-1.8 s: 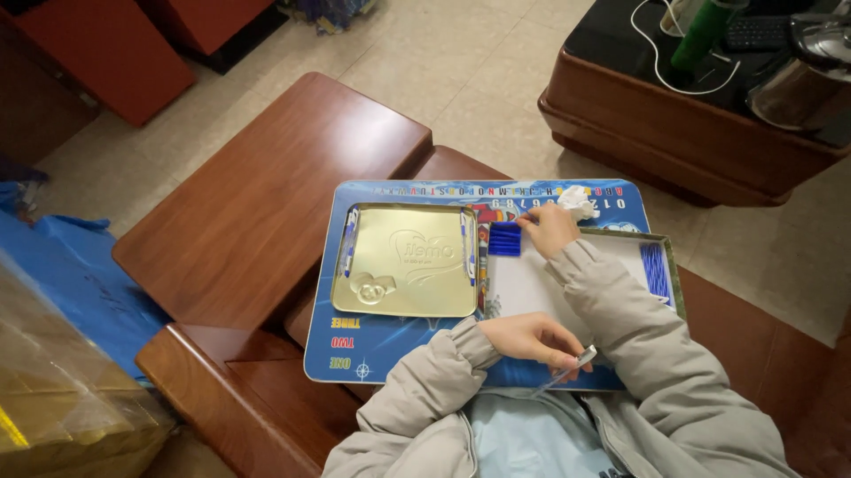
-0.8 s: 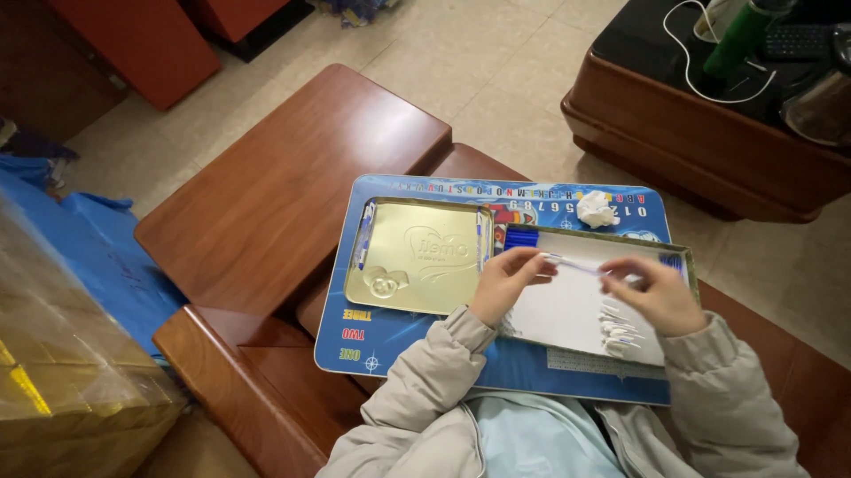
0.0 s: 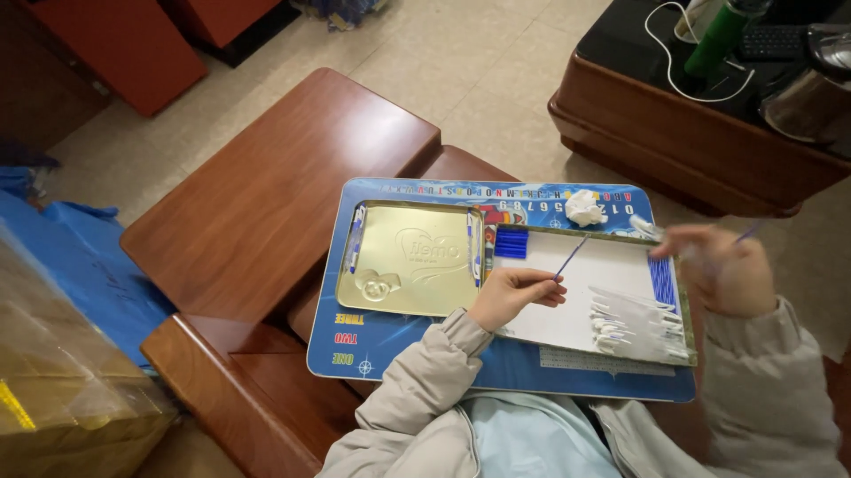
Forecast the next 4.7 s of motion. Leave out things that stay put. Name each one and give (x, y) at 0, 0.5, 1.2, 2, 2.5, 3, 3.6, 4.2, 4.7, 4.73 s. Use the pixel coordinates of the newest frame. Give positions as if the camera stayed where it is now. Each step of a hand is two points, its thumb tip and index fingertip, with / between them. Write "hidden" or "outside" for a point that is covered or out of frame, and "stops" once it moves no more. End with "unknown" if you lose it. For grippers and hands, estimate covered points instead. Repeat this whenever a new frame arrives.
clear pen barrel with white clip: (665, 239) (633, 326) hidden hidden hidden hidden hidden hidden hidden hidden
thin blue ink refill: (569, 259) (551, 246) (586, 278) (504, 223) (519, 216) (519, 239) (661, 262) (663, 275) hidden hidden
thin blue poking rod: (746, 235) (651, 320) (655, 293) hidden hidden hidden hidden hidden hidden hidden
left hand: (553, 285)/(564, 281) (544, 271)/(550, 267) (562, 297)/(567, 294) (500, 243)/(502, 236) (505, 244)/(503, 237) (517, 252)/(517, 245) (457, 264)/(446, 246) (402, 247)/(384, 242) (388, 246)/(374, 234) (388, 246)/(375, 234)
right hand: (708, 233)/(669, 236) (644, 336)/(641, 332) (626, 301)/(617, 267) (542, 301)/(538, 292) (492, 327)/(494, 325) (518, 302)/(515, 303) (651, 263)/(656, 267) (662, 272)/(672, 295) (667, 282)/(680, 276) (667, 281)/(678, 276)

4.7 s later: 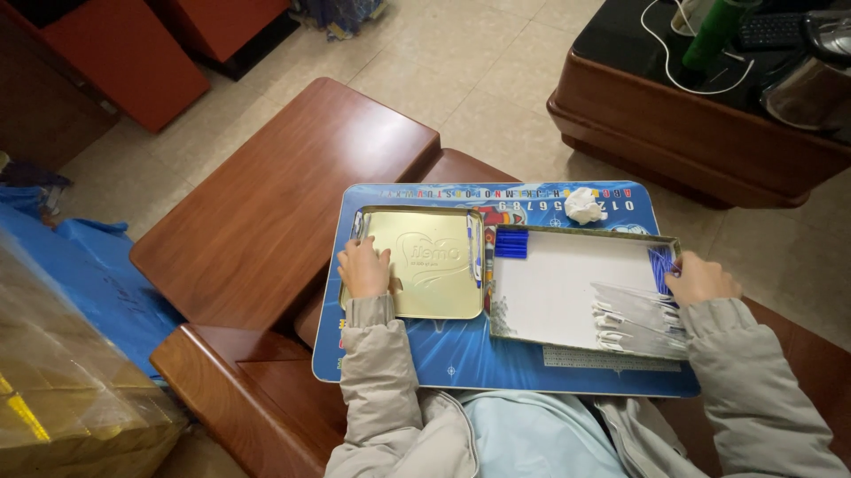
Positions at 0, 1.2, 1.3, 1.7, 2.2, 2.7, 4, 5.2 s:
clear and blue retractable pen: (359, 240) (569, 297) (566, 317) (551, 300) (552, 292) (550, 288) (550, 303) (564, 345)
thin blue poking rod: hidden (612, 265) (603, 277) (596, 291) (586, 312) (586, 308) (607, 290) hidden
blue pen plunger: hidden hidden hidden hidden hidden hidden (571, 280) (531, 225)
left hand: (387, 251)/(374, 240) (563, 291)/(576, 290) (556, 285)/(573, 301) (562, 293)/(569, 286) (552, 279)/(551, 264) (552, 278)/(547, 264) (566, 305)/(560, 287) (574, 343)/(580, 339)
right hand: (666, 275)/(677, 270) (613, 276)/(597, 274) (605, 293)/(590, 282) (619, 274)/(604, 278) (561, 294)/(554, 280) (560, 293)/(552, 285) (584, 285)/(574, 274) (549, 227)/(548, 222)

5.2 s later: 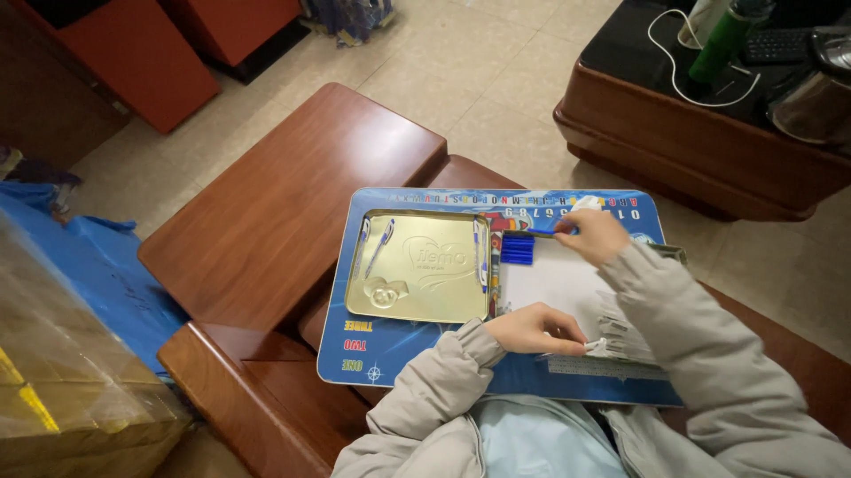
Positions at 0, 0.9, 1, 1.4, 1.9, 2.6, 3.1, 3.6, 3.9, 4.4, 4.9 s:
clear and blue retractable pen: (572, 351) (573, 346) (567, 331) (558, 284) (569, 278) (640, 234) (669, 282) (640, 330) (638, 332) hidden hidden
thin blue ink refill: hidden hidden hidden hidden hidden (587, 280) (576, 268) (571, 263) (572, 265) (594, 288) (509, 222)
blue pen plunger: (539, 232) (520, 234) (519, 238) hidden hidden hidden hidden hidden hidden hidden hidden
left hand: (581, 351)/(587, 347) (579, 343)/(587, 339) (575, 326)/(582, 320) (550, 281)/(546, 263) (539, 266)/(540, 254) (570, 308)/(577, 301) (564, 297)/(573, 291) (561, 290)/(570, 285) (560, 291)/(570, 287) (570, 309)/(576, 298) (505, 248)/(511, 237)
right hand: (557, 235)/(556, 230) (534, 232)/(539, 225) (543, 230)/(548, 225) (571, 305)/(563, 284) (597, 296)/(593, 290) (644, 235)/(637, 222) (685, 302)/(693, 244) (664, 346)/(660, 343) (664, 342)/(663, 339) (613, 277)/(608, 268) (517, 325)/(517, 320)

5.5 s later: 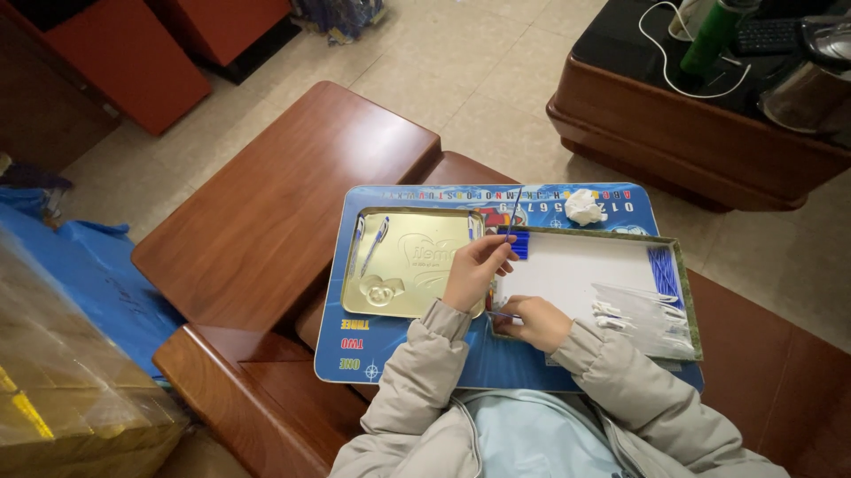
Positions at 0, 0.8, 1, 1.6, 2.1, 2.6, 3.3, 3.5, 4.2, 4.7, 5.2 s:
clear and blue retractable pen: (472, 244) (472, 244) (472, 244) (472, 244) (472, 244) (472, 244) (470, 254) (463, 254) (521, 265) (556, 285) (547, 277)
thin blue ink refill: (513, 216) (566, 260) (629, 236) (664, 268) (664, 272) hidden hidden hidden hidden hidden hidden
thin blue poking rod: hidden hidden hidden hidden hidden (683, 250) (684, 248) (685, 247) (618, 282) (598, 299) (603, 282)
left hand: (507, 246)/(513, 236) (538, 276)/(543, 265) (529, 269)/(536, 265) (532, 275)/(539, 271) (427, 263)/(421, 273) (461, 265)/(472, 247) (472, 264)/(467, 248) (459, 273)/(456, 271) (531, 258)/(529, 243) (547, 268)/(543, 256) (554, 283)/(548, 264)
right hand: (497, 328)/(497, 323) (567, 257)/(568, 253) (637, 234)/(639, 235) (662, 264)/(671, 270) (658, 276)/(678, 266) (667, 271)/(684, 263) (670, 253)/(684, 259) (676, 251)/(682, 259) (595, 273)/(583, 271) (571, 279)/(558, 271) (576, 278)/(568, 271)

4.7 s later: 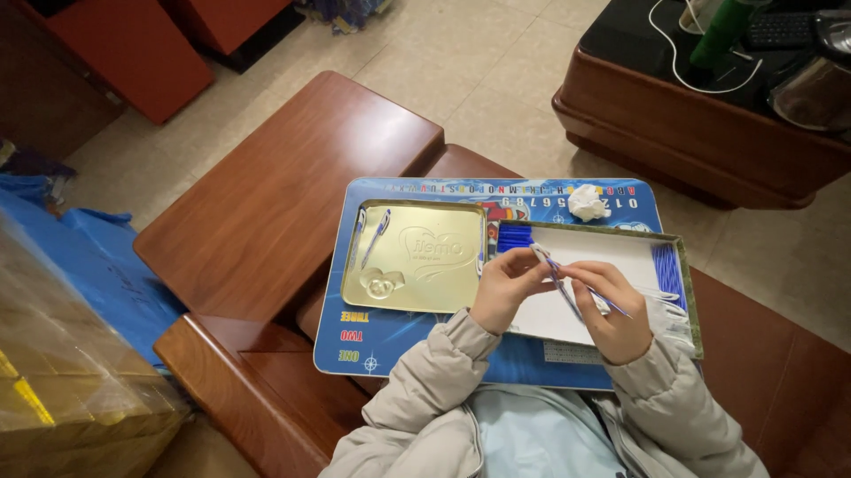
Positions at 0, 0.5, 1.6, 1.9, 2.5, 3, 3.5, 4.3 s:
clear and blue retractable pen: (560, 283) (551, 274) (549, 288) (561, 301) (554, 358) (554, 364) (562, 320) (570, 250)
thin blue poking rod: (602, 297) (608, 280) (600, 265) (635, 278) hidden hidden hidden (621, 249)
blue pen plunger: hidden hidden hidden (586, 281) (564, 230) (516, 224) (515, 226) hidden
left hand: (551, 265)/(547, 253) (558, 280)/(552, 261) (565, 288)/(559, 269) (571, 305)/(572, 288) (571, 352)/(581, 347) (571, 362)/(579, 361) (562, 307)/(576, 290) (559, 291)/(560, 286)
right hand: (576, 277)/(562, 269) (580, 276)/(572, 268) (588, 276)/(576, 260) (596, 273)/(590, 267) (572, 240)/(576, 225) (525, 228)/(526, 226) (548, 231)/(549, 233) (574, 258)/(570, 241)

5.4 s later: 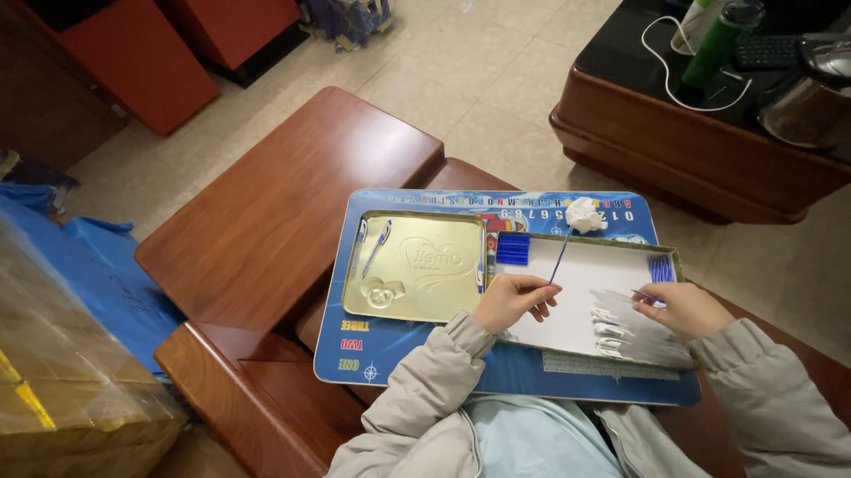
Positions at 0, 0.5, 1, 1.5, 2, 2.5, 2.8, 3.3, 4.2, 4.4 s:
clear and blue retractable pen: (378, 247) (378, 247) (378, 247) (378, 247) (378, 247) (378, 247) (378, 247) (378, 247) (405, 236) (471, 250)
thin blue ink refill: (560, 258) (557, 263) (576, 284) (515, 241) (456, 200) (552, 266) (659, 263) (663, 283) hidden hidden
thin blue poking rod: (649, 297) (648, 301) (640, 273) hidden hidden hidden hidden hidden (689, 243) (671, 231)
left hand: (554, 291)/(560, 293) (554, 289)/(560, 292) (560, 307)/(564, 307) (535, 278)/(544, 277) (470, 233)/(479, 232) (539, 293)/(540, 287) (508, 266)/(514, 263) (496, 277)/(500, 264) (404, 249)/(404, 218) (481, 245)/(483, 237)
right hand: (634, 308)/(634, 301) (634, 314)/(637, 312) (600, 281)/(596, 267) (638, 233)/(634, 232) (508, 314)/(503, 296) (547, 266)/(545, 256) (652, 252)/(666, 268) (652, 279)/(669, 290) (686, 249)/(687, 250) (662, 247)/(658, 238)

